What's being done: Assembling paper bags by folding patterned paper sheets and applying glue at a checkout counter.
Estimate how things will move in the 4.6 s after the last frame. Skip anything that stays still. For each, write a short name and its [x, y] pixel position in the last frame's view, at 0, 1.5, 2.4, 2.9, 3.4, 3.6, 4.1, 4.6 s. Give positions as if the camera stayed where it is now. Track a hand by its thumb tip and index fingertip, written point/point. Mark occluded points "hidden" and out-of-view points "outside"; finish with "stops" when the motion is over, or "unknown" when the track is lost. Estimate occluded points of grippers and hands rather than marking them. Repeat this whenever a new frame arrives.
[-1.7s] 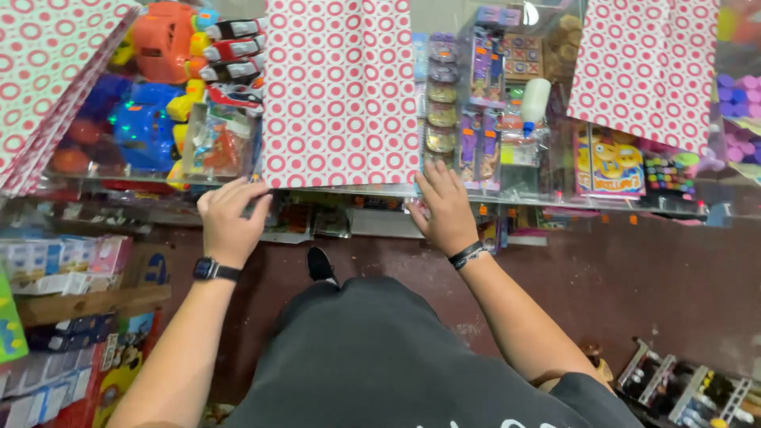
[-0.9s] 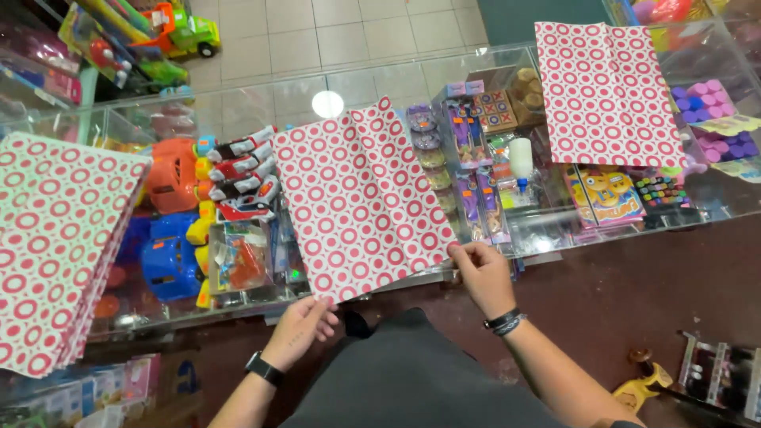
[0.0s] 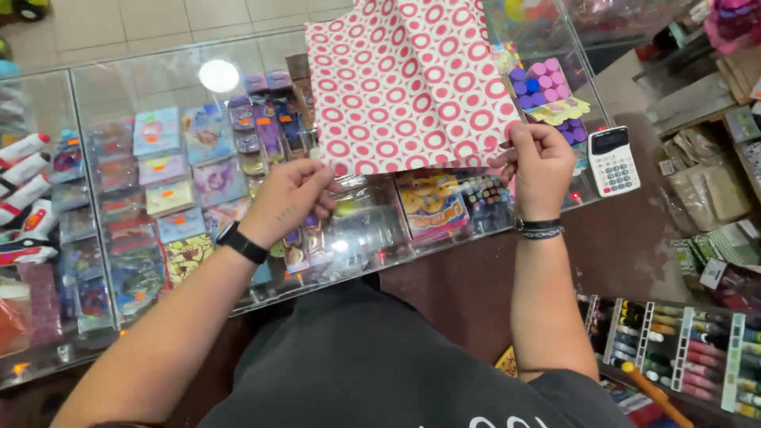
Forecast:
red circle-patterned paper bag: [410, 86] [445, 90] [447, 94] [450, 90] [446, 90] [444, 90] [443, 88] [441, 81]
left hand: [330, 170]/[336, 179] [374, 168]/[367, 185] [371, 173]/[363, 177] [435, 183]/[449, 166] [438, 189]/[439, 175] [424, 192]/[421, 177] [395, 194]/[384, 177] [381, 157]/[366, 149]
right hand: [517, 130]/[514, 135] [515, 163]/[515, 168] [514, 166]/[514, 169] [463, 182]/[461, 159] [463, 190]/[458, 166] [474, 194]/[469, 167] [508, 187]/[508, 164] [507, 162]/[516, 152]

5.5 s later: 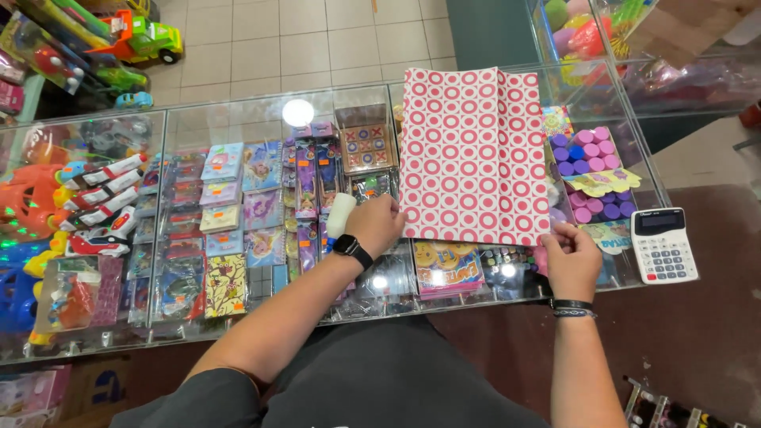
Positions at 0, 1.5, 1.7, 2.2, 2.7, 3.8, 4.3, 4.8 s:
red circle-patterned paper bag: [473, 155] [381, 154] stops
red circle-patterned paper bag: hidden outside outside outside outside outside [4, 278] [80, 247]
left hand: [406, 218]/[396, 213] outside outside outside outside outside [133, 195]/[126, 185] [223, 250]/[233, 210]
right hand: [544, 237]/[554, 228] [201, 298]/[206, 291] [188, 277]/[205, 286] [201, 264]/[208, 282] [190, 266]/[196, 285] [47, 246]/[61, 267] [172, 285]/[176, 301] [319, 218]/[336, 224]

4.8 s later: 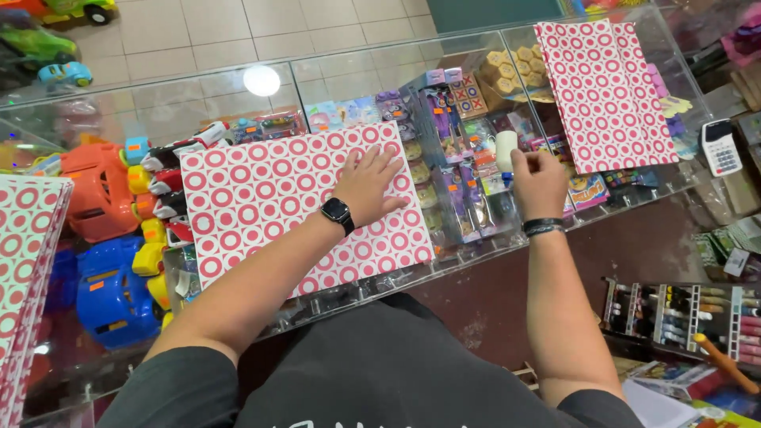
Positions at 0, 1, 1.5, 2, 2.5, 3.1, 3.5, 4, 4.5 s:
red circle-patterned paper bag: [304, 212] [333, 192] [333, 192] [349, 176] [344, 183] [336, 192] [334, 195] [335, 199] [334, 202]
white glue bottle with blue cap: [507, 152] [407, 76] [395, 72] [387, 81] [399, 68] [400, 62] [398, 64] [405, 90] [428, 119]
left hand: [406, 201]/[401, 163] [401, 147]/[380, 115] [387, 119]/[374, 113] [382, 83]/[386, 100] [382, 105]/[383, 106] [390, 129]/[373, 105] [399, 141]/[373, 106] [403, 163]/[373, 107] [404, 164]/[373, 105]
right hand: [510, 154]/[517, 160] [390, 79]/[391, 80] [375, 77]/[383, 87] [371, 93]/[379, 95] [381, 73]/[386, 83] [379, 68]/[381, 73] [377, 71]/[381, 77] [386, 92]/[390, 98] [406, 124]/[411, 129]

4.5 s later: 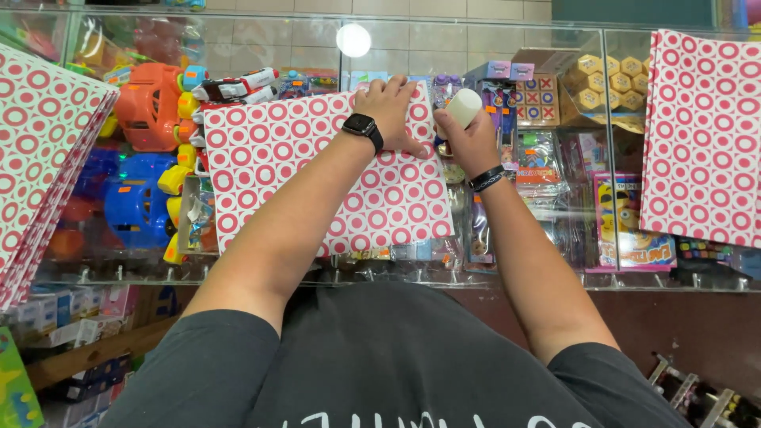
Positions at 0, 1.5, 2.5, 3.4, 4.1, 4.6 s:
red circle-patterned paper bag: [326, 174] [325, 169] [310, 250] [308, 302] [325, 269] [335, 251]
white glue bottle with blue cap: [460, 112] [539, 167] [528, 156] stops
left hand: [427, 156]/[414, 82] [369, 142]/[357, 92] [312, 222]/[285, 173] [237, 304]/[236, 280] [233, 228]/[237, 207] [240, 221]/[240, 184]
right hand: [437, 112]/[444, 119] [529, 161]/[527, 170] [326, 321]/[332, 324] [372, 305]/[380, 304] [378, 253]/[390, 238] [388, 230]/[398, 180]

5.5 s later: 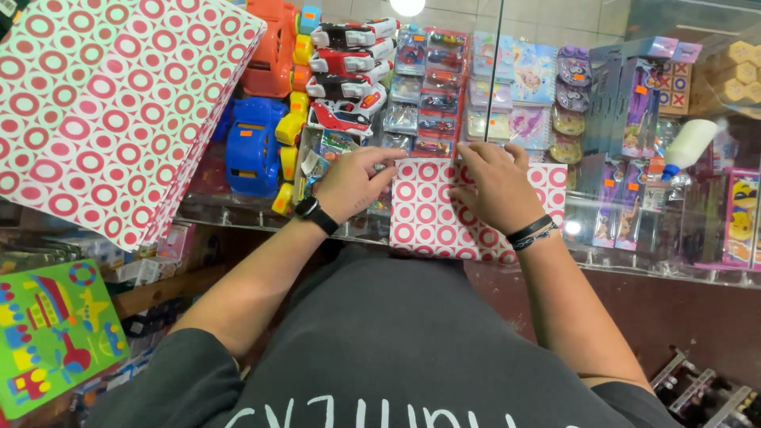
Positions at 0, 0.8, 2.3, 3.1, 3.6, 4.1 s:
left hand: [391, 167]/[405, 149] [393, 175]/[397, 177] [443, 177]/[465, 172] [443, 174]/[475, 168] [448, 166]/[475, 167] [451, 170]/[478, 169]
right hand: [455, 195]/[460, 148] [458, 187]/[457, 172] [476, 183]/[485, 163] [535, 199]/[547, 173] [477, 202]/[478, 172] [493, 200]/[497, 169]

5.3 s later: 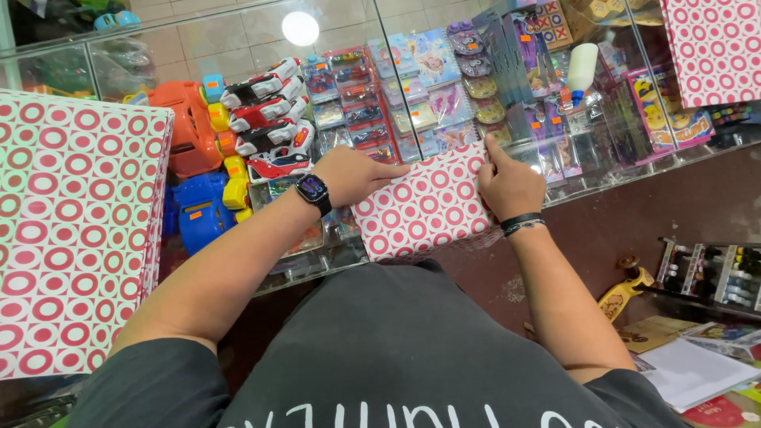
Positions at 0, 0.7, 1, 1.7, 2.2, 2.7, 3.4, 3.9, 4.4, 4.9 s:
red circle-patterned paper bag: [428, 207] [425, 209] [426, 209] [450, 211] [486, 94] [470, 24] [416, 108] [410, 110] stops
left hand: [386, 178]/[407, 169] [338, 206]/[350, 196] [349, 200]/[346, 195] [420, 182]/[414, 169] outside [466, 165]/[478, 157] [435, 211]/[448, 192] [443, 212]/[448, 194] [420, 216]/[425, 198] [388, 235]/[392, 210]
right hand: [490, 167]/[486, 138] [490, 169]/[487, 142] [483, 160]/[486, 139] [462, 161]/[467, 156] outside [534, 145]/[534, 136] [457, 221]/[450, 190] [463, 214]/[454, 179] [472, 209]/[458, 179] [504, 198]/[494, 166]

